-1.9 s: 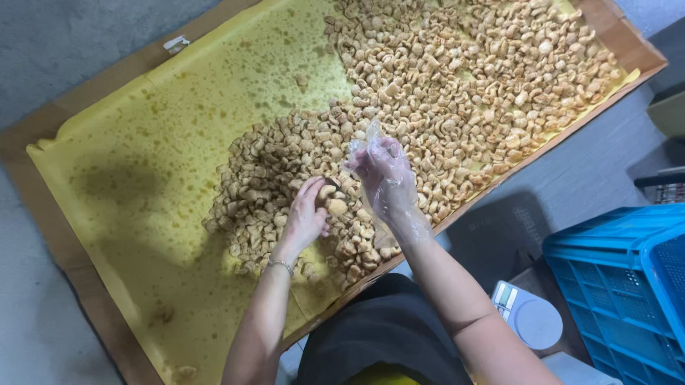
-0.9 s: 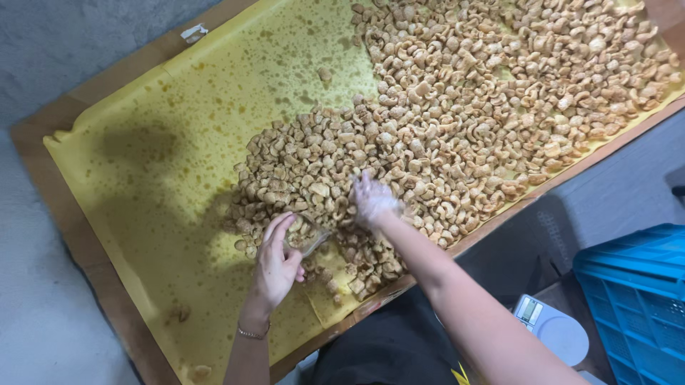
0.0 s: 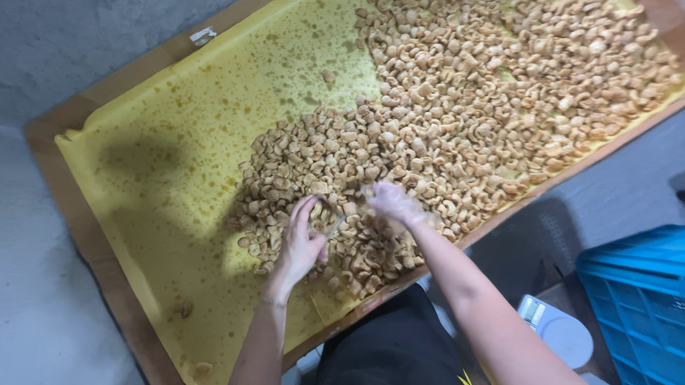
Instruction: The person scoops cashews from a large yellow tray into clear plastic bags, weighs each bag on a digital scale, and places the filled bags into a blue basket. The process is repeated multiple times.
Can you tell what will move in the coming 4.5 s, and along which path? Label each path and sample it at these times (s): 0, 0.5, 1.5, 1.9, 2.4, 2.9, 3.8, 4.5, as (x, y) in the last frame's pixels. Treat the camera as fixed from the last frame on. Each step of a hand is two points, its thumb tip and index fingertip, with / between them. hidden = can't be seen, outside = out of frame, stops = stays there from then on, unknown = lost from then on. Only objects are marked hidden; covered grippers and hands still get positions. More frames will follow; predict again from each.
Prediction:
clear plastic zip bag: (325, 218) (387, 195) (378, 201) (374, 203) (461, 231) (649, 328) (624, 364) (611, 350)
left hand: (320, 237)/(313, 196) (391, 209)/(370, 174) (370, 213)/(371, 180) (360, 214)/(365, 186) (447, 232)/(469, 211) (639, 318)/(671, 321) (621, 346)/(631, 343) (591, 344)/(604, 346)
right hand: (368, 197)/(374, 197) (425, 175)/(416, 167) (425, 176)/(433, 164) (441, 181)/(451, 170) (520, 242)/(527, 239) (637, 366)/(642, 359) outside (590, 384)/(596, 384)

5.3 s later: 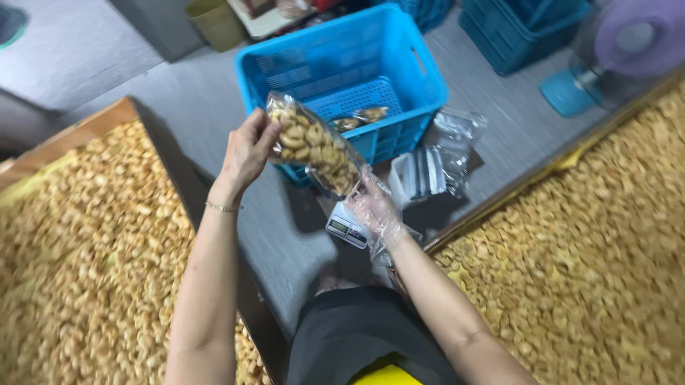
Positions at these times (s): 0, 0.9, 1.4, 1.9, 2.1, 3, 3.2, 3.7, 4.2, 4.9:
clear plastic zip bag: (314, 147) outside outside outside outside outside outside outside outside outside
left hand: (281, 120)/(269, 133) outside outside outside outside outside outside outside outside outside
right hand: (367, 171)/(351, 167) (153, 357)/(135, 370) (145, 376)/outside outside outside outside outside outside outside outside

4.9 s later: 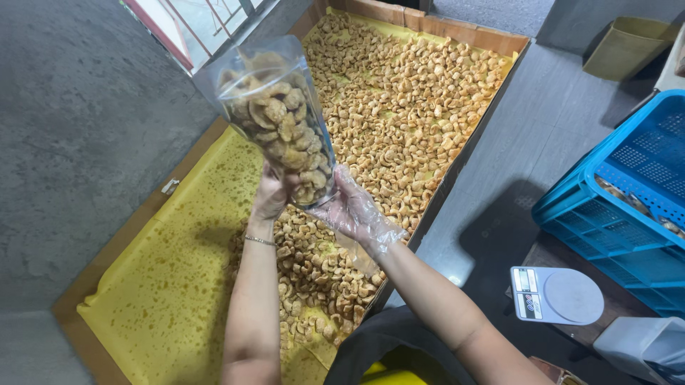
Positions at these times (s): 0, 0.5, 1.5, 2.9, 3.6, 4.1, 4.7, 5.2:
clear plastic zip bag: (280, 123) (294, 130) (308, 146) (360, 206) (373, 194) (347, 201) (336, 189) (341, 190)
left hand: (299, 181)/(301, 138) (323, 178)/(303, 129) (285, 117)/(272, 131) (309, 191)/(316, 177) (340, 271)/(336, 267) (306, 182)/(310, 172) (320, 176)/(322, 168) (335, 175)/(322, 170)
right hand: (338, 170)/(316, 168) (340, 172)/(319, 167) (368, 171)/(344, 175) (369, 212)/(353, 211) (394, 207)/(380, 205) (378, 204)/(363, 201) (374, 199)/(356, 194) (374, 213)/(354, 208)

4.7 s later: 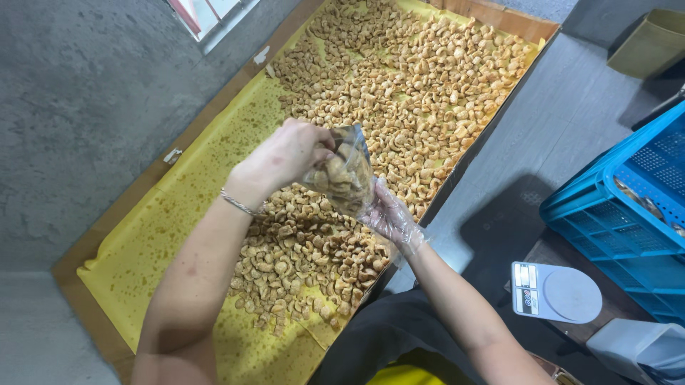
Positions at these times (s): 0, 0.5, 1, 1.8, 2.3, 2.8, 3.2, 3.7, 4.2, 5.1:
clear plastic zip bag: (342, 171) (349, 173) (377, 268) (383, 268) (392, 277) (438, 269) (542, 240) outside outside outside
left hand: (328, 157)/(331, 149) (345, 157)/(331, 150) (370, 233)/(381, 213) (381, 217)/(391, 194) (416, 225)/(413, 213) (437, 209)/(423, 203) (570, 203)/(554, 207) outside (676, 268)/outside (664, 293)/(646, 289)
right hand: (380, 183)/(362, 177) (381, 198)/(360, 192) (386, 220)/(380, 208) (404, 222)/(392, 214) (425, 226)/(415, 226) (486, 242)/(479, 238) (592, 224)/(591, 220) outside outside outside

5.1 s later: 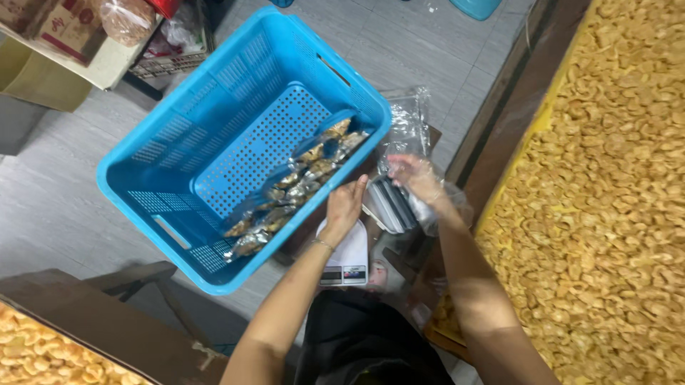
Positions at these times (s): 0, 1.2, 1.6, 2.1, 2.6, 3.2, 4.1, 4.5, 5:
clear plastic zip bag: hidden (295, 294) outside outside outside outside outside outside outside
left hand: (362, 184)/(359, 191) (313, 307)/(306, 304) outside outside outside outside outside outside outside
right hand: (393, 173)/(390, 159) (302, 310)/(301, 298) outside outside outside outside outside outside outside

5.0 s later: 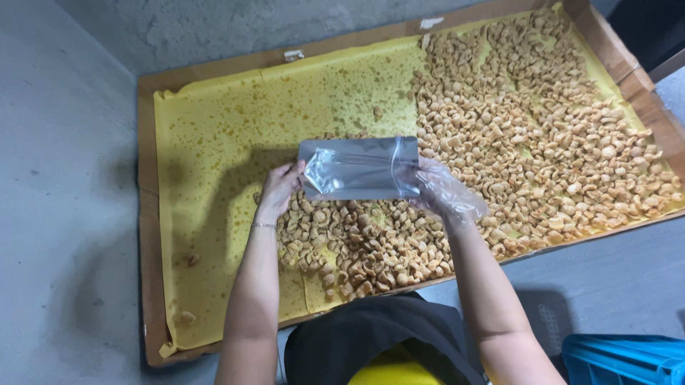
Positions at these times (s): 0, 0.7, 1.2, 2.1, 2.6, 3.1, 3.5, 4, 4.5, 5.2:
clear plastic zip bag: (359, 168) (273, 158) (243, 171) (247, 191) (260, 194) (292, 195) (346, 195) (372, 198) (409, 204) (380, 193)
left hand: (303, 163)/(309, 168) (259, 168)/(264, 144) (229, 185)/(226, 155) (233, 203)/(233, 177) (246, 206)/(248, 179) (279, 204)/(286, 180) (329, 205)/(345, 180) (363, 209)/(370, 185) (410, 225)/(402, 188) (370, 198)/(378, 181)
right hand: (406, 168)/(400, 172) (308, 154)/(301, 126) (265, 228)/(263, 199) (275, 265)/(261, 245) (282, 274)/(271, 258) (357, 269)/(336, 249) (372, 254)/(368, 250) (404, 207)/(409, 202) (453, 189)/(445, 183) (437, 152)/(432, 143)

